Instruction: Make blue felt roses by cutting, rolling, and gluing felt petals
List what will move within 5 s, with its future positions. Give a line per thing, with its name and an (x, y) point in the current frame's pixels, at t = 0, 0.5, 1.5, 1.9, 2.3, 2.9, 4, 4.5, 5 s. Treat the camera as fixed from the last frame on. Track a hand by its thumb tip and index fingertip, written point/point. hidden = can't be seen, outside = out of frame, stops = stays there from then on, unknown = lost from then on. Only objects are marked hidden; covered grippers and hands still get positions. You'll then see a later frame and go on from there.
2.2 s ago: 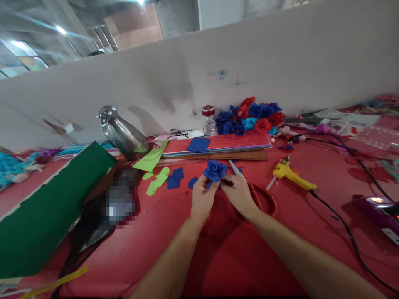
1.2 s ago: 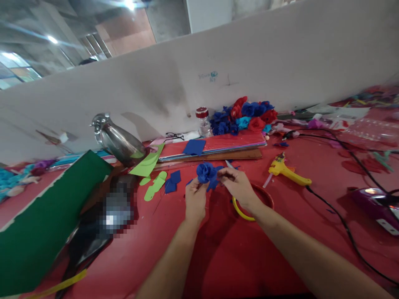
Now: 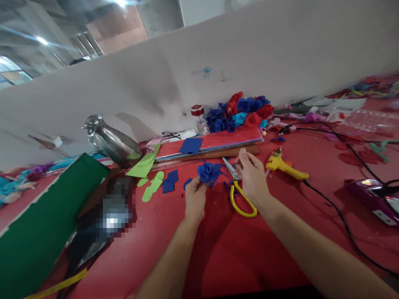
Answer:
left hand: (212, 179)/(213, 178) (209, 179)/(211, 178) (210, 183)/(213, 180) (210, 179)/(211, 180) (213, 180)/(213, 180) (211, 181)/(209, 177) (211, 180)/(209, 179) (210, 181)/(211, 181) (206, 183)/(211, 186)
right hand: (240, 148)/(238, 164) (234, 151)/(232, 162) (216, 174)/(214, 174) (215, 174)/(212, 173) (221, 166)/(219, 171) (212, 179)/(208, 174) (212, 178)/(209, 175) (213, 179)/(210, 177) (217, 178)/(208, 176)

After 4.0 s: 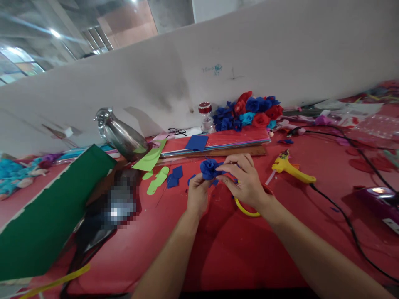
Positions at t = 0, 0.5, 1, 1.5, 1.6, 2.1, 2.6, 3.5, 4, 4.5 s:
left hand: (217, 177)/(214, 176) (215, 179)/(216, 179) (211, 180)/(215, 184) (209, 181)/(216, 182) (209, 180)/(216, 183) (215, 179)/(220, 182) (219, 178)/(215, 174) (217, 175)/(219, 176) (217, 179)/(219, 178) (216, 180)/(218, 179)
right hand: (218, 175)/(215, 171) (218, 176)/(216, 174) (222, 175)/(214, 173) (220, 173)/(219, 174) (220, 172)/(220, 174) (232, 163)/(229, 170) (223, 175)/(216, 173) (225, 171)/(222, 172) (219, 175)/(218, 174) (219, 179)/(210, 179)

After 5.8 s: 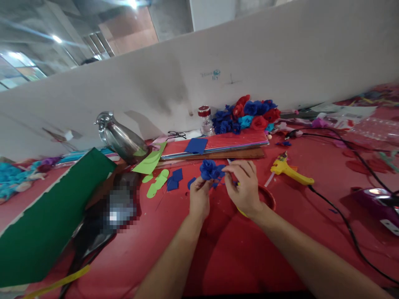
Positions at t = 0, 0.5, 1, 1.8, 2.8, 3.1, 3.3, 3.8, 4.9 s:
left hand: (216, 178)/(213, 176) (217, 179)/(213, 177) (202, 174)/(203, 178) (211, 173)/(218, 184) (213, 179)/(214, 175) (216, 180)/(215, 175) (216, 179)/(214, 176) (217, 174)/(213, 175) (216, 176)/(211, 178)
right hand: (227, 173)/(221, 173) (217, 179)/(211, 180) (224, 176)/(220, 179) (226, 176)/(219, 177) (213, 179)/(208, 179) (215, 179)/(210, 178) (214, 180)/(208, 179) (214, 178)/(211, 179) (211, 182)/(212, 184)

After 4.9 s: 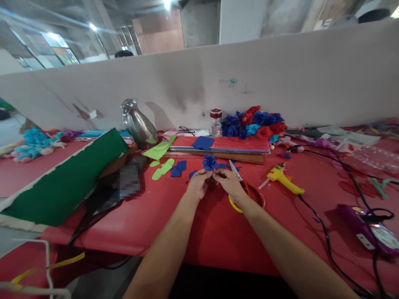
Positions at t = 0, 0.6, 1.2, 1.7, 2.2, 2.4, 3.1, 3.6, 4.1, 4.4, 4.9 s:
blue felt rose: (210, 163) (210, 163) (210, 162) (197, 157) (208, 164) (210, 166) (192, 156) (203, 159) (210, 165) (212, 168) (211, 164)
left hand: (216, 170)/(211, 171) (216, 171)/(211, 171) (216, 170)/(212, 170) (205, 163)/(202, 165) (214, 171)/(211, 176) (216, 175)/(212, 180) (197, 161)/(196, 164) (211, 166)/(207, 166) (217, 172)/(212, 171) stops
right hand: (211, 174)/(211, 177) (211, 174)/(212, 177) (210, 174)/(212, 177) (215, 177)/(211, 180) (216, 168)/(216, 175) (214, 173)/(214, 179) (270, 147)/(267, 151) (219, 168)/(216, 165) (216, 173)/(213, 175) stops

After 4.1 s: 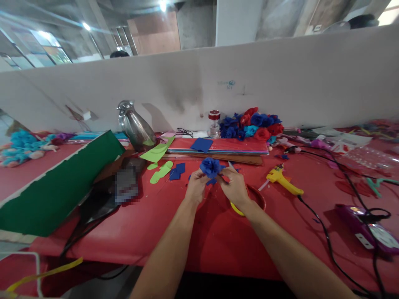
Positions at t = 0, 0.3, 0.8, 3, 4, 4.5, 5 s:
blue felt rose: (211, 168) (212, 170) (211, 167) (241, 145) (243, 145) (267, 139) (271, 140)
left hand: (218, 174)/(212, 174) (217, 174)/(213, 175) (217, 173)/(214, 172) (115, 169)/(115, 170) (229, 175)/(225, 182) (143, 147)/(145, 160) (175, 165)/(171, 155)
right hand: (216, 175)/(213, 178) (217, 175)/(213, 179) (216, 175)/(212, 179) (236, 157)/(235, 158) (234, 161)/(236, 161) (252, 151)/(255, 153) (256, 152)/(258, 153)

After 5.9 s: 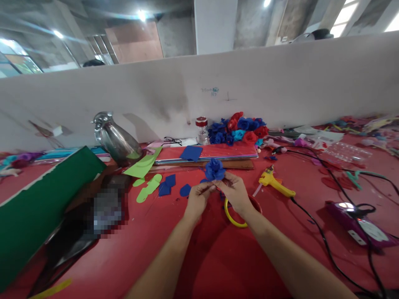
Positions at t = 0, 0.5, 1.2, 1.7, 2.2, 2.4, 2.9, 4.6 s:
blue felt rose: (214, 170) (209, 175) (206, 181) (208, 182) (207, 177) (207, 176) (208, 179) hidden
left hand: (217, 187)/(219, 189) (209, 182)/(211, 179) (202, 186)/(207, 182) (204, 186)/(206, 188) (208, 182)/(209, 182) (206, 182)/(209, 181) (203, 186)/(208, 187) (202, 187)/(211, 183)
right hand: (212, 181)/(212, 182) (210, 183)/(207, 185) (216, 175)/(213, 175) (217, 177)/(216, 178) (221, 172)/(223, 177) (218, 176)/(216, 170) (215, 177)/(210, 175) unknown

